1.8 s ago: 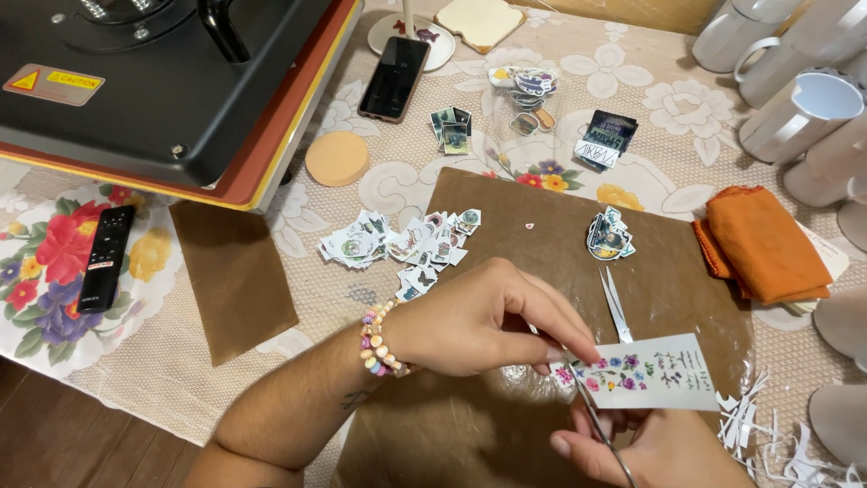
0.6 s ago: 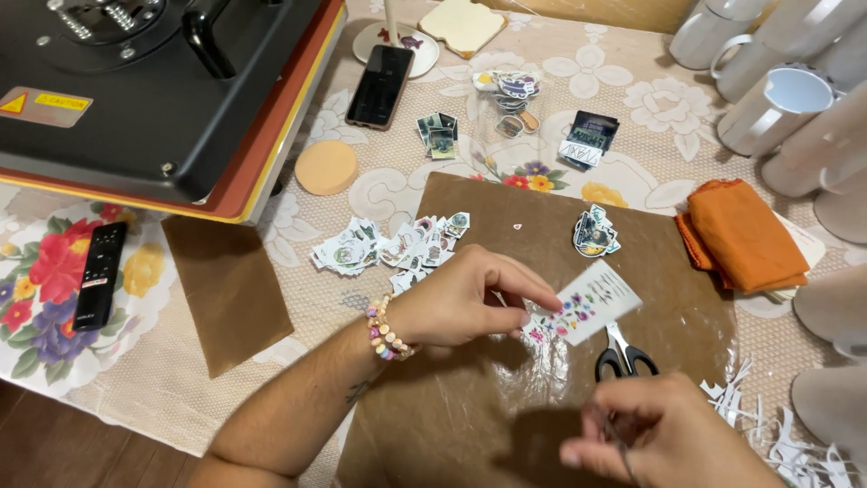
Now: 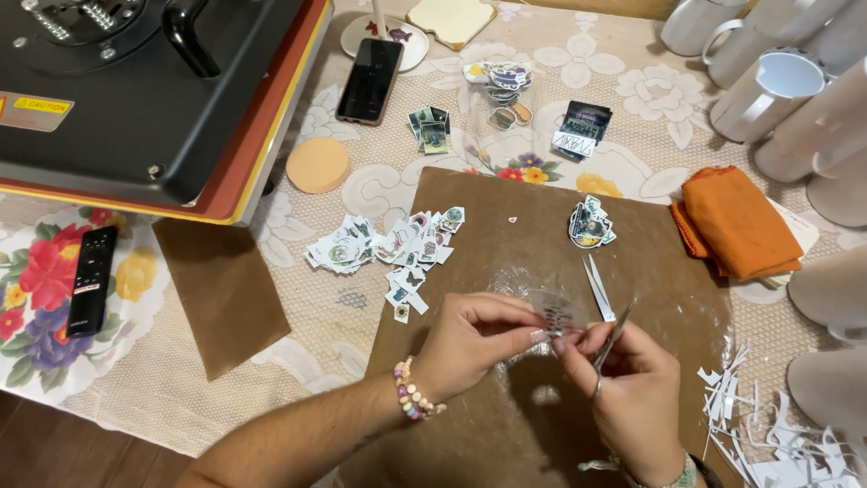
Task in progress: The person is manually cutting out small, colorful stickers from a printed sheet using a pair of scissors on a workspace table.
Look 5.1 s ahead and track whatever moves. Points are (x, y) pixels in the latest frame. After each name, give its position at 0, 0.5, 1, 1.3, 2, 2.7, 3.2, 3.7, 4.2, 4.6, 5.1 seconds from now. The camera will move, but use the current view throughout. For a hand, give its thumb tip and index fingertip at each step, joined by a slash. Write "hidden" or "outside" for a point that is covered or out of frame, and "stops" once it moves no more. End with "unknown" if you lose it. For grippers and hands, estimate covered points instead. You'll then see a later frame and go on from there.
small metal scissors: (608, 346) (612, 353) (638, 345) (631, 345) (726, 317) (616, 364) (623, 364) (629, 356) (633, 367) (633, 376) (631, 381)
floral sticker sheet: (555, 316) (506, 275) (553, 356) stops
small pink flower sticker: (548, 335) (559, 341) (574, 328) (573, 324) (620, 303) (634, 301) (632, 302) (638, 306) (640, 314) (635, 327) (635, 337)
left hand: (545, 336)/(547, 322) (512, 302)/(485, 292) (560, 351)/(562, 334) (574, 315)/(570, 323) (608, 311)/(603, 309) (625, 298)/(625, 313) (620, 300)/(618, 308) (626, 308)/(635, 310) (630, 314)/(630, 319) (626, 325)/(621, 324) (625, 333)/(627, 330)
right hand: (558, 346)/(582, 359) (559, 352)/(595, 372) (584, 341)/(619, 361) (570, 342)/(607, 362) (648, 308)/(695, 324) (549, 394)/(602, 393) (565, 366)/(595, 389) (570, 353)/(605, 384) (577, 365)/(611, 399) (580, 385)/(619, 415) (582, 395)/(620, 423)

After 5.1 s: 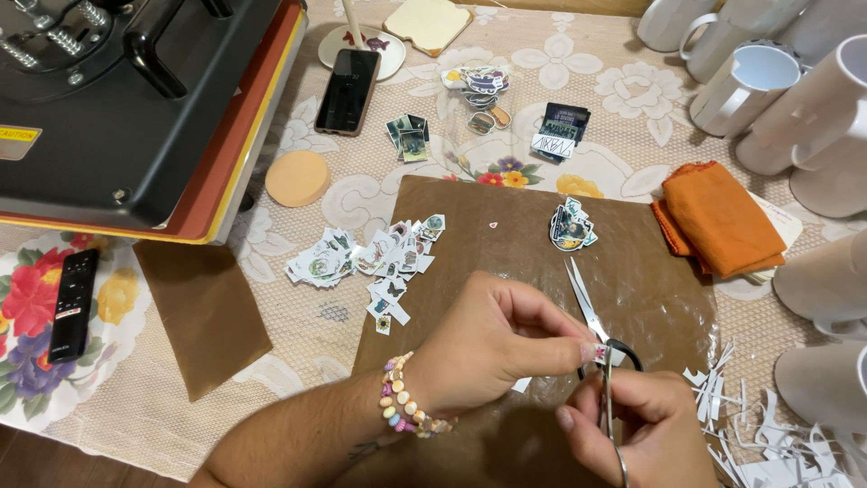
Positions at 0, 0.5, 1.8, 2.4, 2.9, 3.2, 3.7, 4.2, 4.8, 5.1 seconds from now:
small metal scissors: (607, 396) (609, 398) (602, 439) (613, 400) (618, 404) (617, 406) (620, 420) (616, 423) stops
small pink flower sticker: (603, 354) (602, 358) (576, 402) (619, 354) (619, 363) (617, 363) (617, 373) (609, 379) (603, 378) (601, 384)
left hand: (593, 350)/(595, 346) (597, 354)/(592, 352) (560, 387)/(577, 393) (612, 361)/(619, 353) (612, 368)/(614, 368) (611, 369)/(609, 366) (609, 374)/(609, 374) (605, 378)/(602, 376) (599, 379)/(599, 373) (588, 385)/(593, 381)
right hand: (558, 412)/(596, 439) (559, 414)/(600, 444) (556, 467)/outside (564, 396)/(595, 432) (560, 408)/(604, 444) (565, 414)/(610, 446) (565, 424)/(606, 456) (564, 442)/(606, 470) stops

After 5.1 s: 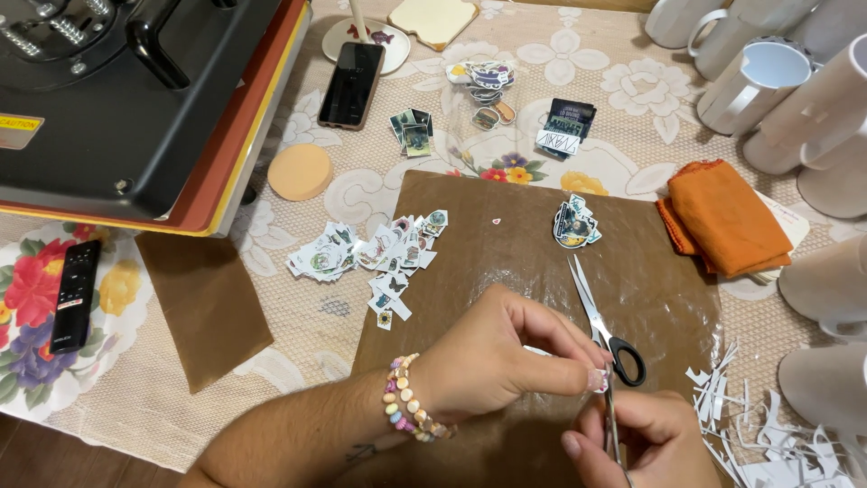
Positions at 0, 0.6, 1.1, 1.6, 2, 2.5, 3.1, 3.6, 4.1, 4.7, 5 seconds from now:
small metal scissors: (611, 418) (613, 433) (635, 418) (636, 409) (634, 412) (636, 411) (640, 409) (631, 421) (628, 422) (628, 420) (669, 394)
small pink flower sticker: (601, 381) (599, 396) (631, 376) (644, 365) (639, 368) (637, 369) (634, 366) (626, 375) stops
left hand: (589, 382)/(594, 377) (589, 392)/(593, 392) (622, 408)/(633, 374) (634, 373)/(636, 366) (632, 375)/(630, 375) (630, 372)/(626, 369) (628, 367)/(626, 361) (616, 372)/(618, 369) (612, 374)/(616, 369) (625, 368)/(619, 366) (618, 371)/(618, 364)
right hand: (560, 436)/(602, 465) (562, 455)/(618, 486) (585, 422)/(609, 455) (580, 419)/(620, 454) (583, 417)/(623, 449) (582, 421)/(619, 457) (584, 422)/(627, 461) (578, 433)/(615, 462) (578, 435)/(618, 465) (579, 435)/(620, 467) (614, 389)/(608, 392)

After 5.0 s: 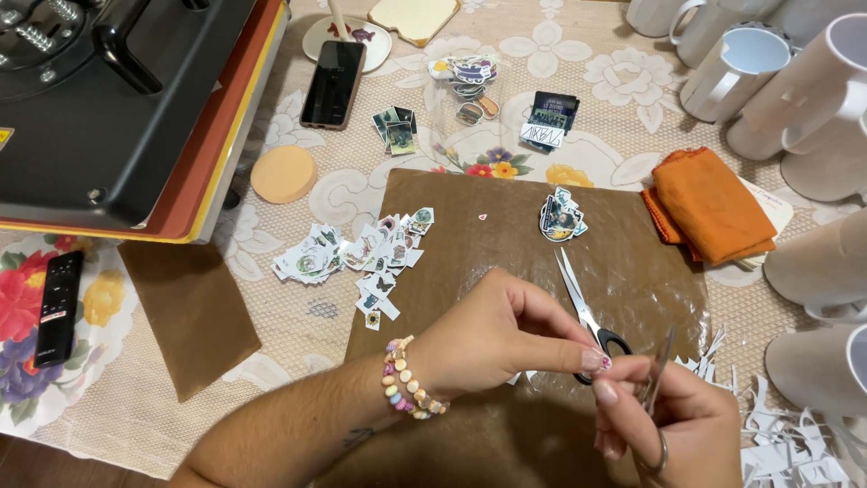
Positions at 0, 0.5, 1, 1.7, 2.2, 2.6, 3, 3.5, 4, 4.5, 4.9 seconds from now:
small metal scissors: (653, 384) (652, 360) (642, 366) (594, 394) (590, 392) (588, 391) (590, 395) (601, 415) (555, 419) (533, 424) (558, 404)
small pink flower sticker: (604, 362) (592, 360) (594, 352) (583, 368) (580, 363) (579, 361) (578, 364) (581, 378) (471, 219) (483, 212) (483, 212)
left hand: (598, 363)/(599, 356) (572, 357)/(586, 354) (588, 359)/(590, 358) (587, 364)/(582, 383) (584, 360)/(578, 378) (582, 359)/(578, 375) (580, 359)/(577, 370) (577, 369)/(577, 366) (471, 214)/(467, 223) (485, 214)/(474, 209) (486, 250)/(488, 246)
right hand: (598, 380)/(594, 384) (599, 369)/(603, 381) (590, 364)/(590, 366) (539, 406)/(572, 432) (537, 400)/(568, 427) (534, 400)/(565, 429) (537, 403)/(572, 432) (552, 431)/(591, 457) (513, 424)/(543, 450) (494, 426)/(524, 454) (516, 409)/(530, 432)

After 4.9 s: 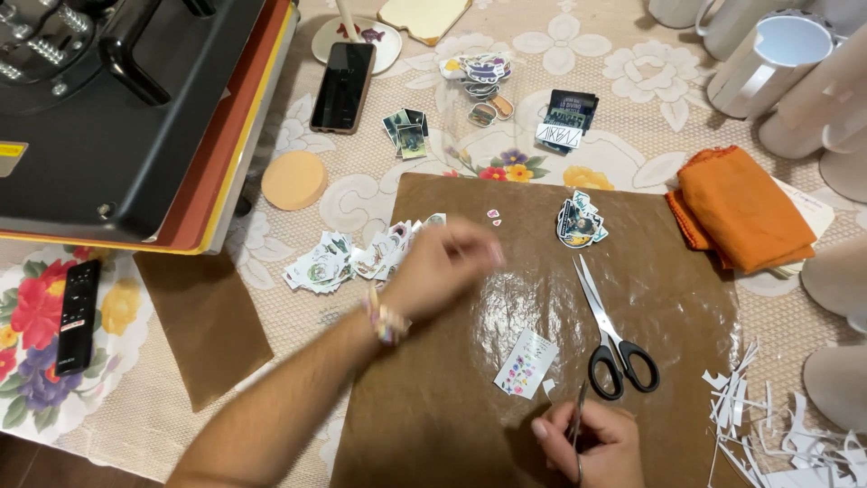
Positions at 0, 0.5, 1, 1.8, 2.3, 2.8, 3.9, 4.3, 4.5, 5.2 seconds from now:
small metal scissors: (577, 420) (570, 472) (642, 396) (608, 389) (641, 438) (720, 405) (613, 405) (612, 406) (613, 405) (616, 399)
floral sticker sheet: (526, 363) (526, 363) (533, 379) (521, 344) (533, 377) (579, 337) (589, 312) stops
left hand: (501, 259)/(504, 255) (559, 431)/(568, 426) (536, 345)/(534, 344) (518, 344)/(540, 325) (523, 372)/(521, 373) (617, 408)/(621, 414) (603, 350)/(567, 395) (606, 355)/(578, 409) (607, 355)/(574, 415) (606, 355)/(586, 393)
right hand: (533, 424)/(548, 448) outside (605, 381)/(603, 394) (571, 384)/(567, 361) (583, 469)/(586, 430) (623, 387)/(675, 417) (543, 401)/(595, 439) (544, 401)/(588, 437) (543, 402)/(587, 438) (551, 402)/(589, 442)

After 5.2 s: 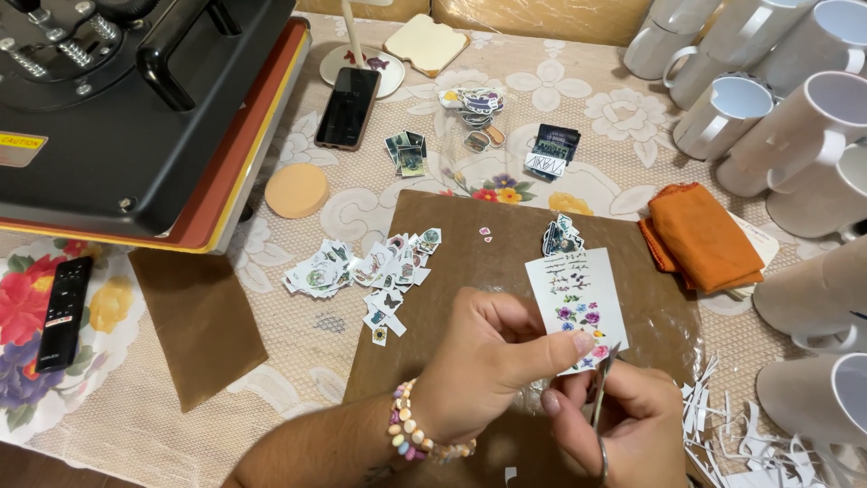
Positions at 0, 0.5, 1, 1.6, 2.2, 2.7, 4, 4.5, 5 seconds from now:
small metal scissors: (600, 389) (600, 388) (596, 394) (600, 388) (603, 387) (603, 391) (603, 382) (603, 377) (606, 371)
floral sticker sheet: (577, 308) (577, 307) (576, 308) (581, 310) (585, 315) (582, 315) (585, 317) (584, 311) (594, 302)
left hand: (595, 343)/(578, 376) (585, 342)/(573, 356) (575, 350)/(536, 363) (579, 352)/(576, 346) (584, 356)/(583, 350) (582, 359)/(574, 355) (577, 354)/(560, 362) (582, 349)/(584, 347) (587, 318)/(590, 311)
right hand: (543, 393)/(577, 429) (545, 397)/(580, 430) (543, 420)/(584, 444) (545, 411)/(583, 436) (547, 406)/(583, 435) (553, 412)/(594, 440) (555, 406)/(587, 428) (554, 391)/(579, 425) (557, 381)/(586, 410)

